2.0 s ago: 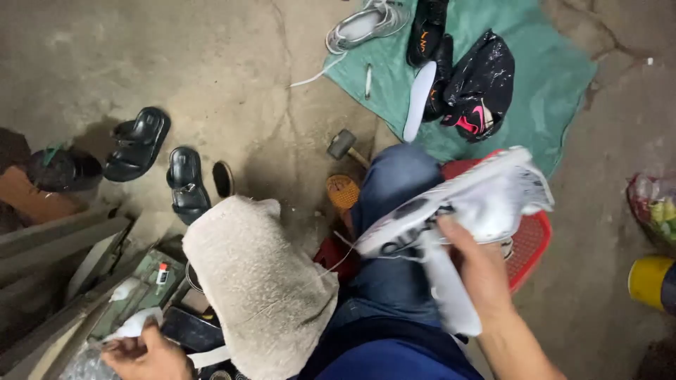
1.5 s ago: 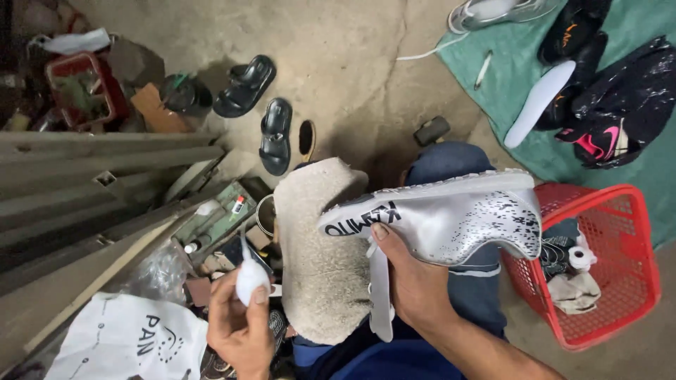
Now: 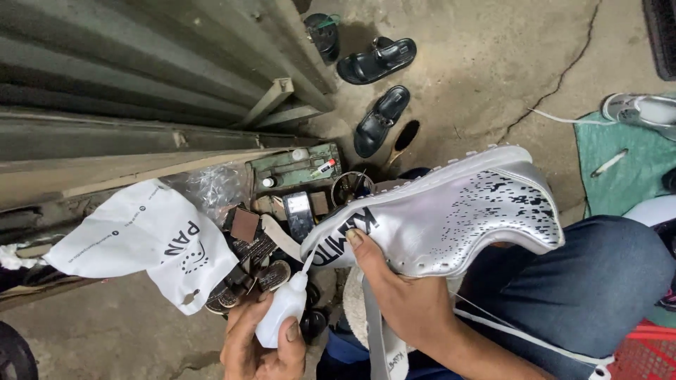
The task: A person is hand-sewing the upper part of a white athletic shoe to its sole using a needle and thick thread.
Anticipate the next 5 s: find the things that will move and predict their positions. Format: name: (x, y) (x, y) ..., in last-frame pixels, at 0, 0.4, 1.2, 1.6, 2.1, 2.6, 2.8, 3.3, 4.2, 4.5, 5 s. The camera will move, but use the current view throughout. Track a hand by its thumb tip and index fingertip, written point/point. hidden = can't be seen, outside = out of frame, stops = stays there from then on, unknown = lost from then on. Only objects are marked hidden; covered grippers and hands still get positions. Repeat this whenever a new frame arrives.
white Kamito athletic shoe: (438, 216) (419, 210) (428, 207) (429, 208) (429, 208) (431, 205) (433, 202) (475, 227) (466, 235) (468, 236) (490, 242)
small white glue bottle: (283, 309) (264, 315) (280, 307) (283, 304) (282, 306) (280, 301) (244, 281) (287, 202) (299, 178) stops
left hand: (292, 319)/(267, 301) (273, 322)/(245, 308) (289, 313)/(261, 299) (291, 310)/(264, 297) (290, 310)/(265, 298) (288, 308)/(262, 295) (240, 299)/(229, 274) (291, 211)/(279, 202) (327, 253)/(328, 241) (393, 283)/(381, 250) (416, 283)/(411, 259)
right hand: (346, 263)/(348, 237) (354, 259)/(335, 231) (349, 245)/(340, 226) (335, 245)/(337, 229) (356, 246)/(342, 226) (362, 249)/(346, 225) (381, 258)/(357, 225) (428, 265)/(426, 253) (412, 278)/(407, 268) (418, 296)/(399, 272) (422, 280)/(414, 263)

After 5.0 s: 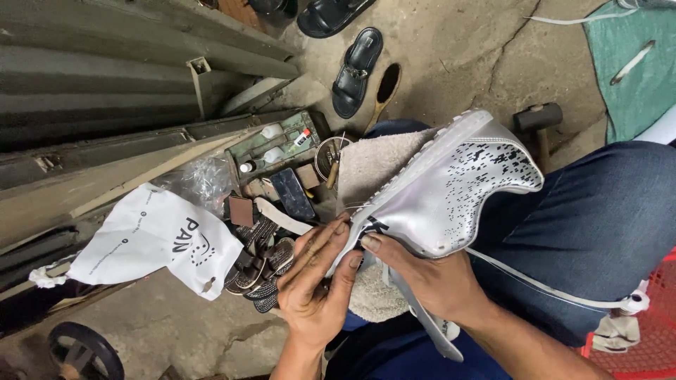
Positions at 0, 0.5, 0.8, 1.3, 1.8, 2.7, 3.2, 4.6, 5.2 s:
white Kamito athletic shoe: (438, 195) (444, 203) (456, 217) (457, 216) (485, 221) (558, 248) (500, 229) (522, 239) (511, 233)
sewing awl needle: (333, 173) (333, 173) (333, 173) (333, 173) (333, 173) (333, 173) (334, 175) (501, 307) (485, 285)
thick white thread: hidden hidden hidden hidden (396, 211) (424, 256) (418, 226) (432, 233) (429, 232)
left hand: (359, 254)/(346, 231) (365, 270)/(344, 241) (386, 283)/(372, 262) (390, 283)/(380, 267) (418, 333)/(413, 288) (308, 229)/(313, 226) (336, 187)/(325, 167) (451, 326)/(465, 309) (429, 305)/(453, 291)
right hand: (371, 248)/(363, 231) (385, 260)/(372, 244) (393, 280)/(388, 266) (392, 273)/(378, 248) (437, 294)/(419, 262) (509, 308)/(525, 255) (464, 280)/(470, 246) (496, 298)/(494, 286) (488, 289)/(482, 273)

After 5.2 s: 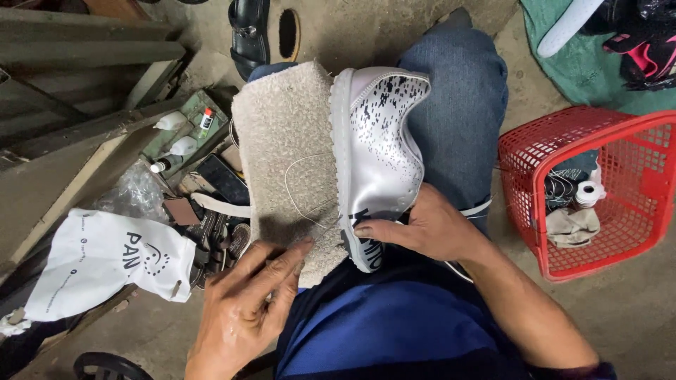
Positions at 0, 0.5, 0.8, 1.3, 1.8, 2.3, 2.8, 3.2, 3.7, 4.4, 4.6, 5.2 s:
white Kamito athletic shoe: (376, 167) (375, 167) (374, 166) (371, 160) (370, 158) (371, 162) (372, 163) (373, 160) (374, 165) (364, 189) (359, 192) (359, 192)
sewing awl needle: (320, 234) (322, 232) (323, 219) (323, 210) (327, 205) (331, 201) (335, 200) (336, 197) (338, 201) (316, 213) (307, 215) (315, 214)
thick white thread: (290, 190) (292, 188) (294, 186) (298, 185) (299, 177) (299, 178) (300, 182) (299, 178) (300, 181) (291, 184) (456, 193) (420, 213)
left hand: (291, 266)/(308, 246) (287, 265)/(309, 244) (285, 261)/(313, 225) (290, 260)/(324, 210) (296, 258)/(328, 204) (306, 251)/(333, 201) (318, 247)/(337, 211) (318, 244)/(339, 208) (323, 243)/(350, 213) (297, 241)/(315, 217) (285, 242)/(300, 219) (289, 242)/(306, 218)
right hand: (361, 232)/(359, 216) (360, 230)/(355, 211) (358, 225)/(372, 226) (352, 218)/(351, 215) (352, 212)/(356, 218) (352, 212)/(370, 223) (352, 213)/(346, 202) (355, 212)/(348, 197) (355, 215)/(348, 202) (372, 235)/(365, 212) (539, 175)/(528, 166) (436, 251)/(419, 240)

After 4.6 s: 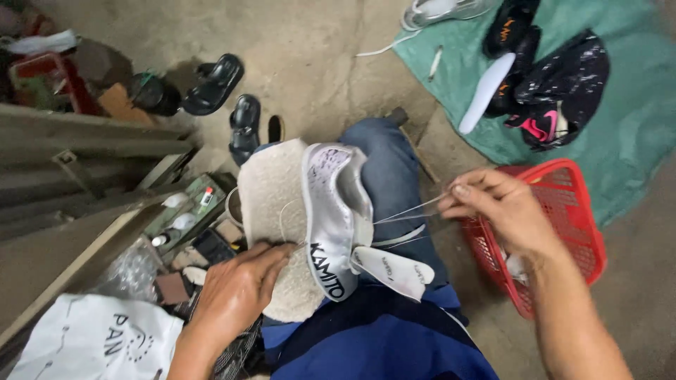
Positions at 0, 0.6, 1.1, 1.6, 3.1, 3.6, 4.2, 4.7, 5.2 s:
white Kamito athletic shoe: (336, 216) (336, 216) (336, 216) (343, 211) (346, 200) (347, 205) (341, 197) (336, 193) (337, 183)
sewing awl needle: (298, 246) (302, 246) (300, 240) (306, 241) (308, 231) (297, 256) (277, 269) (216, 276) (285, 266)
thick white thread: (407, 212) (377, 217) (379, 223) (286, 216) (291, 201) (298, 228) (291, 225) (296, 213) (281, 205)
left hand: (281, 264)/(293, 247) (284, 265)/(297, 246) (279, 255)/(297, 245) (285, 254)/(305, 256) (313, 236)/(292, 243) (327, 274)/(274, 216) (281, 270)/(271, 257) (221, 255)/(202, 229) (312, 257)/(313, 255)
right hand: (458, 192)/(451, 188) (395, 246)/(383, 242) (443, 214)/(428, 212) (347, 234)/(342, 239) (345, 233)/(344, 241) (352, 237)/(351, 235) (374, 232)/(373, 212) (334, 250)/(324, 222) (314, 265)/(306, 225)

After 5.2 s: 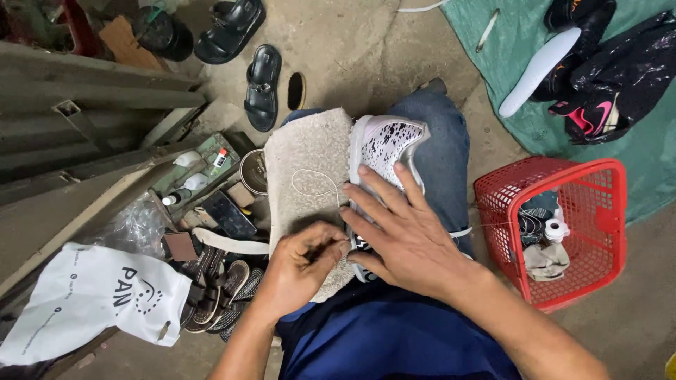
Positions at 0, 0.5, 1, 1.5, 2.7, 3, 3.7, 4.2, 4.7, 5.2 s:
white Kamito athletic shoe: (382, 169) (382, 164) (381, 171) (386, 188) (381, 189) (378, 191) (384, 191) (384, 190) stops
sewing awl needle: (315, 253) (330, 267) (249, 305) (275, 275) (324, 243) (322, 245) (325, 243) (328, 249) (311, 274) (312, 267)
thick white thread: (320, 190) (318, 188) (322, 191) (335, 186) (329, 187) (335, 187) (330, 189) (471, 187) (329, 200) (321, 192)
left hand: (345, 247)/(346, 245) (358, 233)/(361, 231) (279, 289)/(251, 321) (314, 269)/(316, 259) (360, 243)/(333, 219) (357, 242)/(329, 224) (359, 242)/(333, 223) (358, 241)/(326, 224) (331, 262)/(322, 247) (313, 246)/(313, 240)
right hand: (348, 257)/(344, 214) (347, 255)/(345, 205) (351, 263)/(341, 204) (407, 236)/(397, 227) (417, 238)/(428, 238) (435, 225)/(435, 212) (408, 235)/(401, 232) (535, 170)/(543, 182) (382, 219)/(378, 211) (384, 215)/(374, 204)

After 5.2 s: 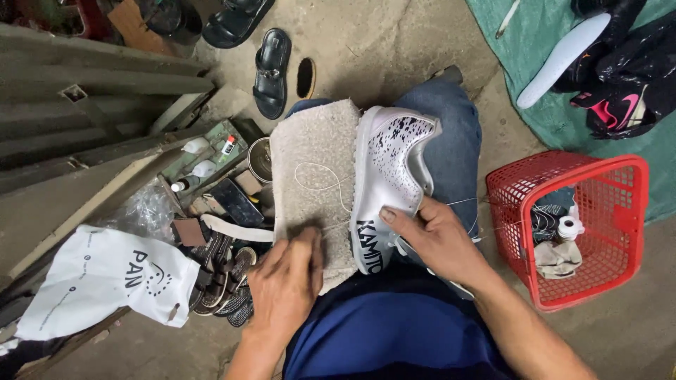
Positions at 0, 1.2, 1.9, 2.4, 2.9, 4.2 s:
sewing awl needle: (312, 264) (123, 331) (310, 262) (325, 270) (338, 264) (352, 256)
thick white thread: (322, 190) (273, 257) (437, 188) (452, 191) (446, 186) (327, 237)
left hand: (314, 243)/(314, 238) (130, 318)/(128, 325) (327, 249)/(317, 211) (338, 250)/(342, 231) (336, 242)/(343, 222) (329, 302)/(344, 264)
right hand: (387, 214)/(377, 202) (403, 237)/(409, 232) (473, 187)/(464, 191) (408, 242)/(396, 224) (429, 248)/(400, 240) (393, 250)/(388, 235)

